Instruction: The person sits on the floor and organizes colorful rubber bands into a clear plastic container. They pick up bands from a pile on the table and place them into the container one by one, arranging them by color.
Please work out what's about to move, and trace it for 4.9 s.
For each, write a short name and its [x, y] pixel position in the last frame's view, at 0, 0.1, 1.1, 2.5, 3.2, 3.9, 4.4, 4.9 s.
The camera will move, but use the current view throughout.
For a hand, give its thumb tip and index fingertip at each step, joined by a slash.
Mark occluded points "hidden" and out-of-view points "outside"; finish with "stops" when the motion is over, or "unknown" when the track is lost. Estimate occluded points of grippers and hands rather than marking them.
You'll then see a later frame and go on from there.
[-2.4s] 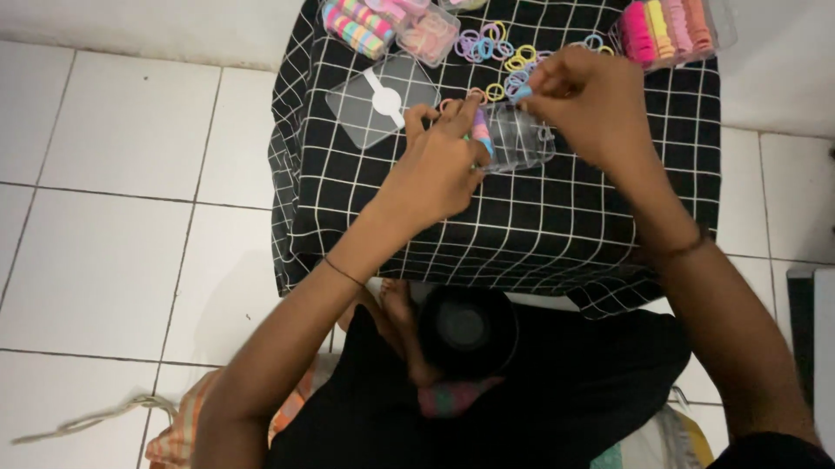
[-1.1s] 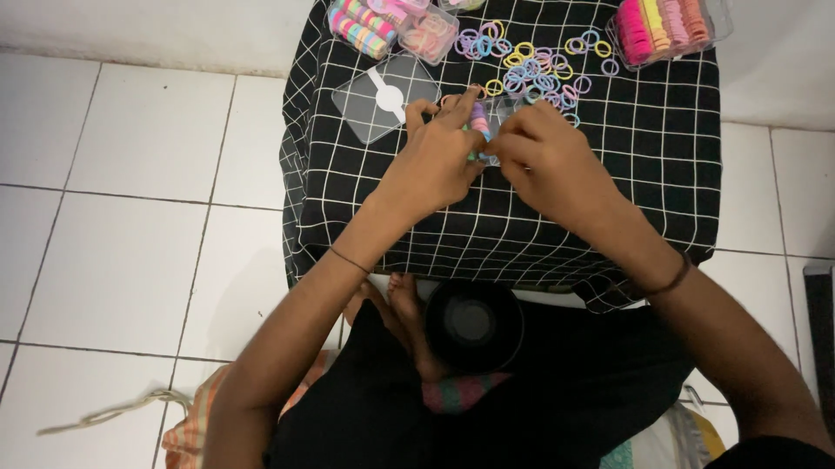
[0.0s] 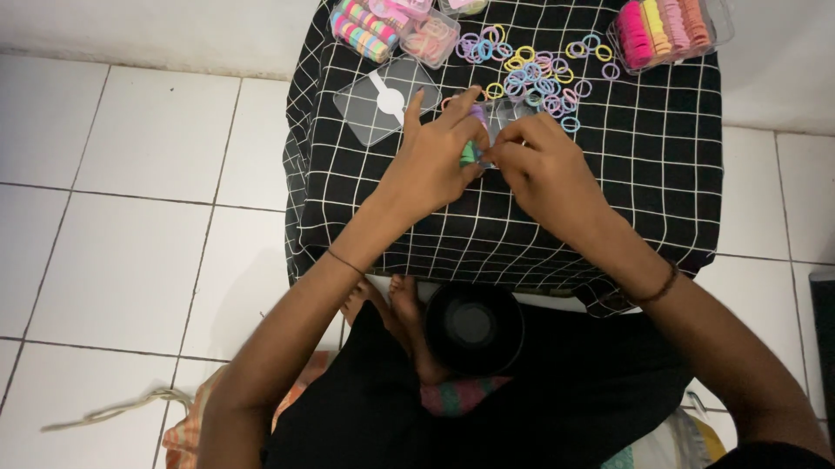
left hand: [478, 170]/[480, 146] [479, 170]/[481, 143] [479, 174]/[476, 149] [479, 171]/[477, 164] [477, 171]/[478, 156] [481, 175]/[480, 141] [482, 170]/[487, 124] [479, 170]/[481, 126]
right hand: [499, 151]/[491, 157] [494, 156]/[490, 149] [499, 152]/[497, 148] [503, 147]/[505, 143] [496, 152]/[494, 151] [492, 160]/[499, 154] [537, 58]/[533, 50] [497, 47]/[504, 28]

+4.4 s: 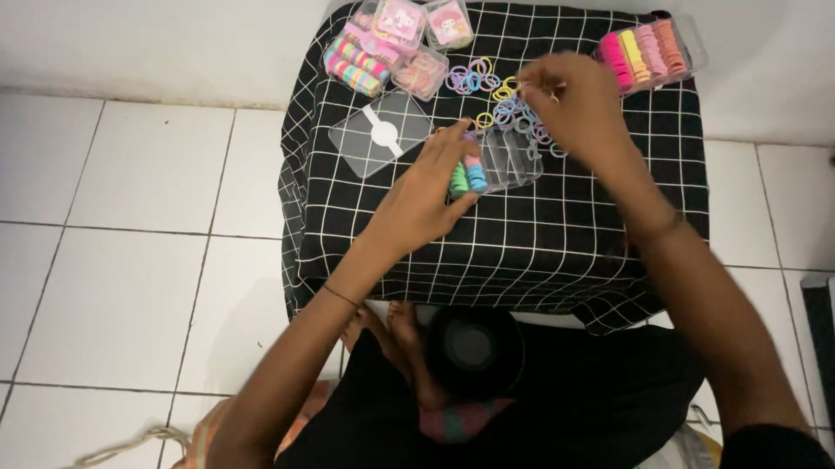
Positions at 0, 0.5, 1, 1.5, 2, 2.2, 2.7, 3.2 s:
light blue hair band: hidden [488, 77] [524, 107] [530, 114] [507, 145] [489, 179] [477, 181] hidden
left hand: [477, 199]/[479, 155] [473, 198]/[474, 157] [479, 190]/[477, 182] [465, 197]/[474, 189] [457, 197]/[475, 186] [460, 195]/[475, 181] [462, 194]/[471, 173] [462, 196]/[474, 179]
right hand: [524, 90]/[520, 82] [485, 80]/[491, 62] [525, 106]/[534, 100] [531, 109]/[540, 105] [508, 146]/[516, 139] [487, 185]/[497, 177] [481, 187]/[487, 179] [481, 189]/[490, 180]

